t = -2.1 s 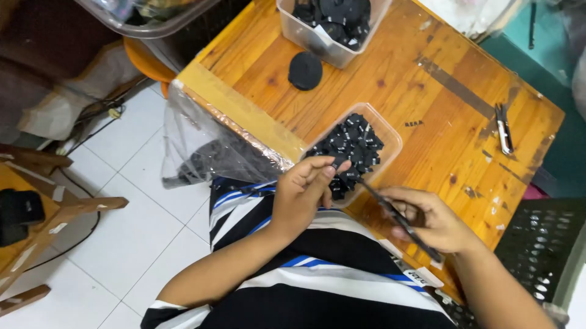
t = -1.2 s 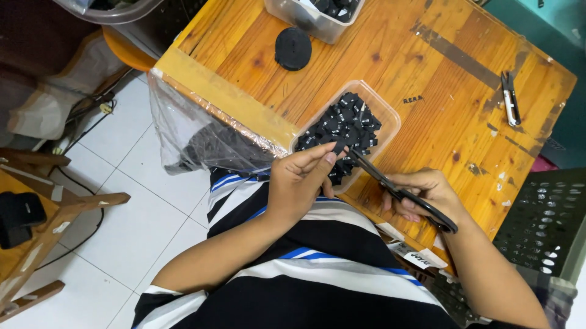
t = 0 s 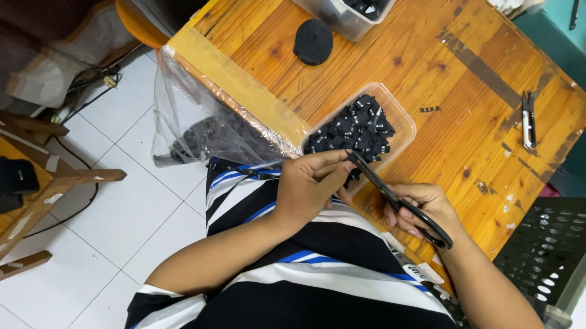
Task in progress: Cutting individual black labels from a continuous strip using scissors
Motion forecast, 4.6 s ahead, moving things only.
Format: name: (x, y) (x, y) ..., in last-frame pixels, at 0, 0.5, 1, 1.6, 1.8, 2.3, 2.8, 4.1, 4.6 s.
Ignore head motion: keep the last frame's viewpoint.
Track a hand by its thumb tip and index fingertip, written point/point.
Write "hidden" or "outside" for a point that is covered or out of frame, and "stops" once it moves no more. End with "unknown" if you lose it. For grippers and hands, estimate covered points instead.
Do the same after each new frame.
large black scissors: (390, 196) (390, 197) (389, 196) (403, 186) (406, 172) (403, 168) (407, 172) (428, 194) (412, 202)
black label strip: (350, 158) (352, 158) (350, 157) (355, 155) (346, 162) (362, 182) (369, 183) (352, 161) (355, 162)
left hand: (349, 169)/(354, 150) (353, 168)/(355, 151) (351, 167)/(352, 151) (353, 162)/(357, 148) (340, 159)/(340, 143) (363, 178)/(362, 151) (368, 185)/(366, 147) (355, 168)/(354, 158) (349, 170)/(355, 162)
right hand: (401, 211)/(383, 185) (401, 210)/(385, 187) (396, 210)/(383, 189) (419, 213)/(396, 175) (458, 199)/(388, 169) (365, 187)/(387, 148) (367, 185)/(392, 152) (426, 244)/(394, 178) (410, 228)/(386, 205)

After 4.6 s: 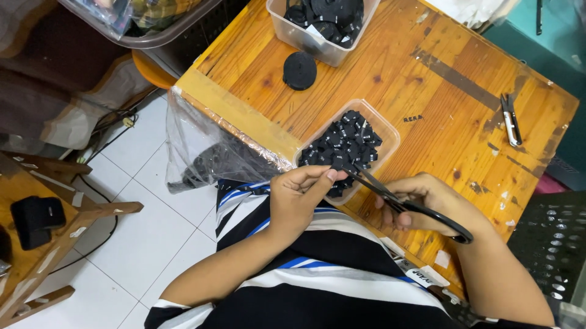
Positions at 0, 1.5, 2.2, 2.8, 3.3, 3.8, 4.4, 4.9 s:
large black scissors: (396, 200) (382, 198) (394, 180) (413, 156) (400, 193) (392, 197) stops
black label strip: (338, 167) (333, 169) (358, 188) (364, 179) (334, 165) (333, 163) (331, 169) (334, 173)
left hand: (333, 175)/(338, 168) (336, 170)/(338, 165) (356, 190)/(358, 196) (356, 194)/(359, 187) (333, 171)/(335, 164) (328, 174)/(332, 160) (339, 176)/(344, 165) (336, 175)/(350, 171)
right hand: (395, 223)/(374, 205) (369, 211)/(364, 206) (355, 200)/(371, 176) (378, 169)/(397, 151) (394, 234)/(378, 195) (393, 234)/(382, 210) (387, 223)/(380, 208) (384, 225)/(379, 212)

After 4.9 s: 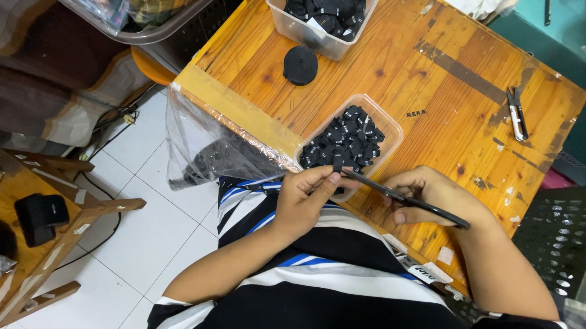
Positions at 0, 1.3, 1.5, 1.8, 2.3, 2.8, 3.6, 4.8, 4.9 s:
large black scissors: (396, 196) (385, 193) (386, 193) (386, 194) (385, 194) (386, 195) (394, 181) (408, 200) (406, 201)
black label strip: (337, 170) (337, 174) (337, 174) (337, 173) (336, 173) (336, 174) (359, 187) (340, 167) (338, 166)
left hand: (339, 171)/(352, 167) (341, 178)/(352, 177) (340, 178)/(352, 177) (341, 177)/(354, 179) (338, 177)/(351, 180) (340, 176)/(353, 177) (357, 192)/(367, 198) (334, 176)/(338, 169) (331, 173)/(336, 169)
right hand: (387, 222)/(383, 209) (377, 206)/(376, 211) (376, 207)/(376, 211) (376, 208)/(375, 210) (375, 210)/(373, 210) (377, 216)/(373, 210) (358, 193)/(373, 171) (396, 222)/(386, 207) (395, 225)/(386, 210)

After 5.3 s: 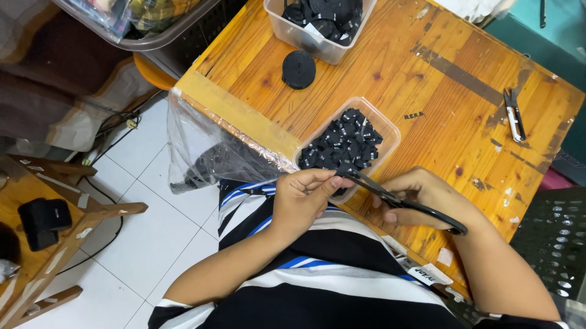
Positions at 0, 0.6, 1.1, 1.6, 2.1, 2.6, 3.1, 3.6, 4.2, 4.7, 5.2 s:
large black scissors: (393, 199) (383, 196) (383, 195) (387, 187) (386, 180) (391, 172) (387, 182) (388, 170) (410, 166) (418, 161) (414, 187)
black label strip: (342, 173) (334, 169) (334, 169) (337, 171) (354, 189) (348, 194) (350, 190) (347, 187) (366, 182) (363, 181) (330, 162)
left hand: (341, 179)/(344, 174) (338, 175)/(338, 168) (339, 174)/(339, 167) (335, 172)/(343, 169) (357, 198)/(357, 177) (330, 182)/(350, 158) (332, 186)/(338, 150) (345, 205)/(342, 149) (353, 198)/(351, 166) (358, 193)/(362, 191) (327, 166)/(337, 162)
right hand: (378, 217)/(375, 209) (369, 211)/(367, 206) (371, 212)/(367, 206) (370, 205)/(369, 194) (355, 199)/(363, 172) (362, 198)/(372, 167) (356, 196)/(367, 170) (358, 190)/(370, 161) (366, 191)/(389, 154) (378, 176)/(399, 148) (428, 226)/(388, 181)

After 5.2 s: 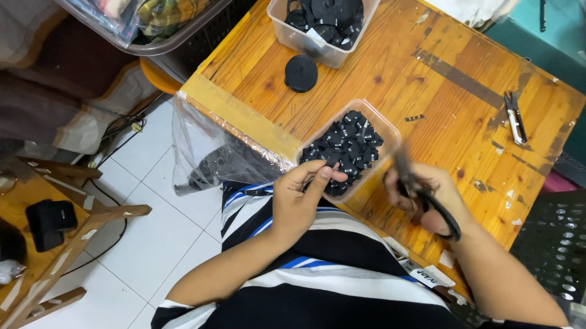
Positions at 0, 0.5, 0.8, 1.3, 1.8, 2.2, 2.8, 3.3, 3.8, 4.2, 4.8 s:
large black scissors: (414, 187) (396, 197) (385, 196) (378, 194) (378, 194) (378, 194) (378, 194) (393, 176) (407, 167) (445, 154) (402, 170)
black label strip: (331, 163) (339, 167) (339, 168) (334, 167) (332, 167) (332, 168) (333, 168) (355, 188) (352, 190) (368, 180) (343, 172)
left hand: (328, 166)/(338, 163) (336, 172)/(343, 166) (340, 173)/(347, 169) (336, 173)/(342, 169) (336, 173)/(343, 170) (334, 173)/(341, 172) (333, 171)/(341, 170) (350, 188)/(361, 198) (367, 209)/(362, 186) (349, 189)/(357, 178) (341, 190)/(340, 148)
right hand: (428, 227)/(389, 182) (406, 219)/(373, 201) (391, 210)/(367, 201) (382, 200)/(367, 204) (381, 202)/(367, 206) (380, 204)/(369, 207) (381, 208)/(369, 206) (353, 196)/(369, 173) (366, 186)/(387, 162) (400, 172)/(426, 148) (373, 187)/(386, 169)

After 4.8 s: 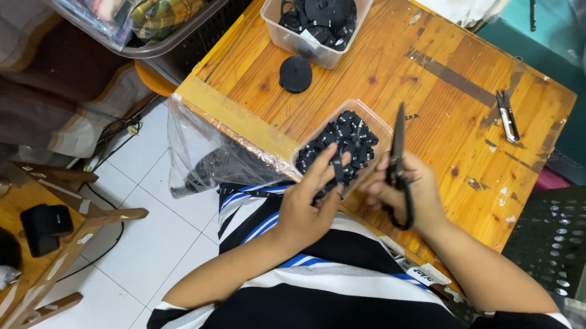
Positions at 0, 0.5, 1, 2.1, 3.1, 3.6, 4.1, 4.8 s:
large black scissors: (396, 168) (402, 162) (407, 152) (423, 151) (399, 160) (425, 188) (413, 197) (399, 199)
black label strip: (338, 170) (351, 186) (376, 197) (369, 210) (357, 189) (341, 183) (342, 182) (347, 187)
left hand: (336, 189)/(334, 147) (353, 204)/(346, 148) (358, 199)/(365, 197) (359, 223)/(358, 226) (363, 208)/(367, 189) (350, 200)/(349, 171) (349, 202)/(344, 172) (355, 204)/(353, 179)
right hand: (368, 185)/(380, 167) (362, 181)/(384, 157) (389, 166)/(395, 142) (383, 179)/(402, 146) (358, 190)/(378, 160) (426, 235)/(391, 190) (410, 227)/(388, 201) (392, 225)/(376, 207)

